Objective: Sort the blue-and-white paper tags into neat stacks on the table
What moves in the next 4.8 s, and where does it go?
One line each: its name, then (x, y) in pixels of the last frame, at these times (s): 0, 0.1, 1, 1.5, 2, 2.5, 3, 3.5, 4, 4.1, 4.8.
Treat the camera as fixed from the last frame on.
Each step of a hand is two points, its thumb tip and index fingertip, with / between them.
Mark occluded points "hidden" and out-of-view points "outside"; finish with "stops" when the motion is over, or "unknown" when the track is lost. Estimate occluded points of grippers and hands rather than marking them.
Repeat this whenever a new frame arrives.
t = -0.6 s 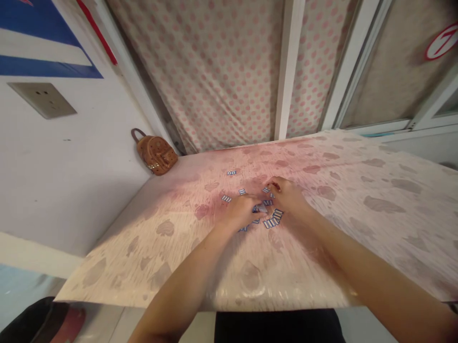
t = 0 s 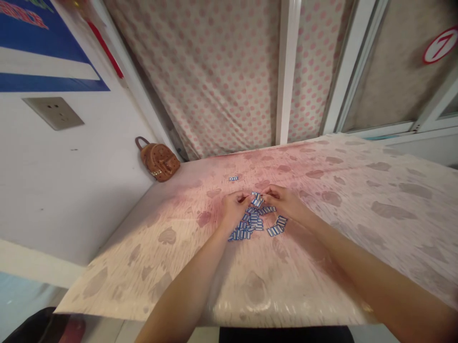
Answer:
small stack of blue-and-white paper tags: (256, 197) (258, 195) (270, 195) (255, 198) (267, 189) (263, 188) (257, 194) (258, 196) (256, 195) (256, 195) (249, 194)
blue-and-white paper tag: hidden hidden hidden hidden (229, 205) (240, 195) hidden hidden hidden hidden hidden
left hand: (254, 196)/(255, 200) (255, 196)/(255, 201) (256, 221)/(255, 214) (255, 200)/(249, 202) (227, 208)/(224, 205) (238, 194)/(235, 194) (254, 193)/(251, 194) (255, 195)/(255, 195) (253, 194)/(252, 195) (253, 194)/(252, 195) (244, 193)/(246, 193)
right hand: (263, 196)/(262, 198) (262, 198)/(264, 199) (277, 190)/(272, 187) (260, 201)/(262, 203) (274, 188)/(272, 192) (271, 188)/(272, 192) (265, 193)/(268, 197) (264, 195)/(267, 199) (262, 200)/(256, 193) (262, 200)/(256, 194) (266, 212)/(262, 211)

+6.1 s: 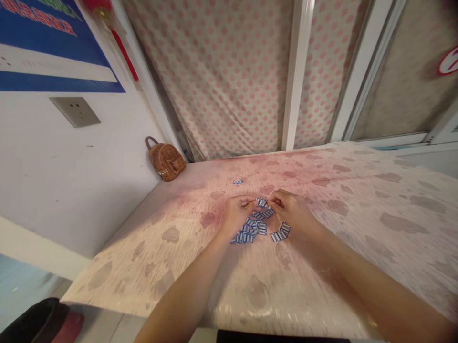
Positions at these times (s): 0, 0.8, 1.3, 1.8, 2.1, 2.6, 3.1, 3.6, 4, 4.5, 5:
small stack of blue-and-white paper tags: (261, 203) (263, 204) (261, 201) (253, 198) (253, 198) (252, 198) (252, 199) (257, 200) (261, 201) (261, 201) (258, 198)
blue-and-white paper tag: hidden hidden hidden hidden hidden hidden (269, 215) (263, 201) hidden hidden hidden
left hand: (261, 201)/(261, 203) (264, 202)/(263, 204) (259, 200)/(260, 201) (249, 198)/(251, 198) (249, 198)/(251, 198) (249, 198)/(250, 198) (249, 199)/(250, 198) (253, 199)/(255, 199) (257, 200)/(260, 200) (260, 201)/(261, 201) (253, 198)/(256, 198)
right hand: (270, 202)/(274, 207) (269, 202)/(272, 205) (266, 205)/(261, 199) (269, 213)/(274, 211) (268, 213)/(273, 211) (268, 214)/(264, 209) (270, 216)/(270, 213) (270, 201)/(267, 205) (269, 201)/(272, 206) (268, 202)/(268, 202) (275, 197)/(269, 195)

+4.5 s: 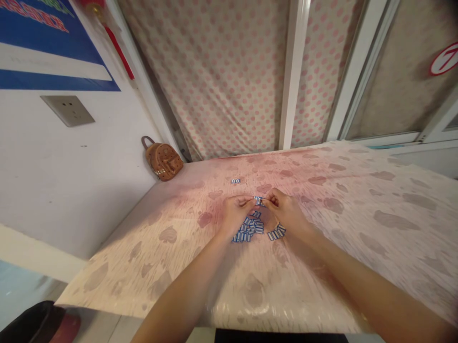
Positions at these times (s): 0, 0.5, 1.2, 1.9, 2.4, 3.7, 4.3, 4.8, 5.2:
small stack of blue-and-white paper tags: (258, 200) (255, 197) (248, 195) (249, 195) (248, 196) (251, 196) (257, 197) stops
left hand: (257, 200)/(258, 201) (250, 197)/(253, 197) (244, 195)/(245, 195) (244, 195)/(245, 195) (245, 196)/(246, 196) (249, 196)/(251, 196) (254, 198)/(255, 197) stops
right hand: (265, 201)/(265, 201) (272, 196)/(266, 194) (265, 205)/(261, 199) (265, 207)/(264, 203) (265, 211)/(262, 207) (264, 197)/(266, 199) (263, 197)/(266, 199) (262, 202)/(260, 190) (264, 202)/(258, 195)

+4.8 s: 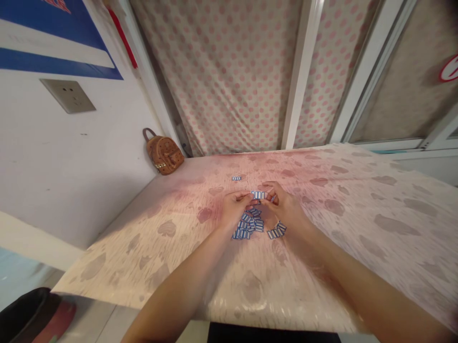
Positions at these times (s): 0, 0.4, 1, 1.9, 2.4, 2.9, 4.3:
right hand: (264, 200)/(262, 188) (265, 201)/(259, 193) (276, 191)/(270, 184) (272, 192)/(270, 197) (262, 196)/(261, 208) (264, 198)/(263, 210) (273, 193)/(270, 184)

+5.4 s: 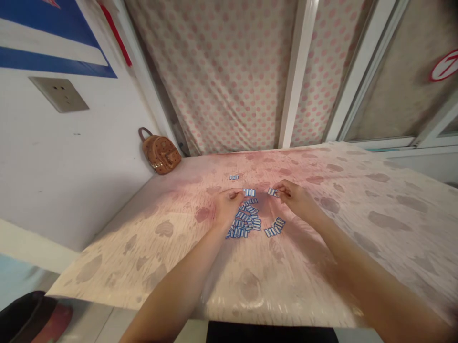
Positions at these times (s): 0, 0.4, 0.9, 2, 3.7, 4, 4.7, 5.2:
small stack of blue-and-white paper tags: (249, 192) (256, 195) (258, 197) (257, 194) hidden (234, 181) stops
blue-and-white paper tag: (273, 192) (261, 197) hidden hidden hidden hidden hidden hidden
blue-and-white paper tag: hidden hidden hidden hidden (254, 199) (254, 199) (256, 199) (269, 192)
left hand: (245, 192)/(248, 192) (252, 195)/(256, 195) (258, 196)/(259, 196) (255, 194)/(255, 195) unknown
right hand: (279, 194)/(274, 192) (265, 195)/(266, 199) (265, 195)/(265, 200) (262, 195)/(265, 202) (264, 199)/(261, 205) (268, 194)/(265, 201) (275, 192)/(271, 194) (268, 191)/(271, 195)

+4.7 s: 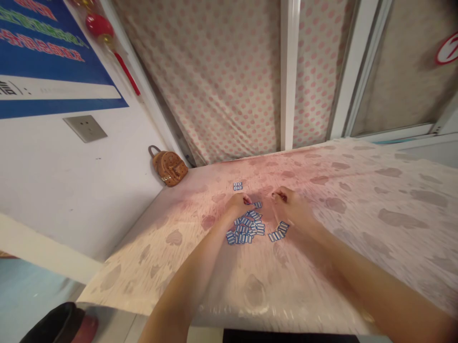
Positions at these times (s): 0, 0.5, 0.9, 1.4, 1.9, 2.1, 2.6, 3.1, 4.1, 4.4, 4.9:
blue-and-white paper tag: (258, 205) (267, 197) (275, 192) (270, 209) (271, 214) (272, 213) (271, 215) (271, 215) (270, 214) (265, 199) hidden
blue-and-white paper tag: hidden hidden hidden hidden (259, 213) (259, 212) (265, 209) (266, 202) (249, 199) (252, 200) (261, 202)
left hand: (254, 207)/(251, 205) (265, 206)/(260, 204) (255, 225)/(254, 222) (256, 226)/(255, 223) (257, 211)/(253, 214) (258, 211)/(253, 215) (262, 206)/(250, 214) (261, 206)/(260, 209) (245, 198)/(245, 198) (248, 199)/(249, 199) (258, 201)/(260, 201)
right hand: (276, 196)/(273, 199) (268, 196)/(273, 200) (276, 192)/(280, 193) (274, 208)/(272, 209) (273, 210)/(273, 213) (273, 210)/(273, 213) (265, 207)/(268, 210) (267, 203)/(271, 203) (273, 214)/(274, 215) (271, 200)/(268, 207) (268, 202)/(274, 208)

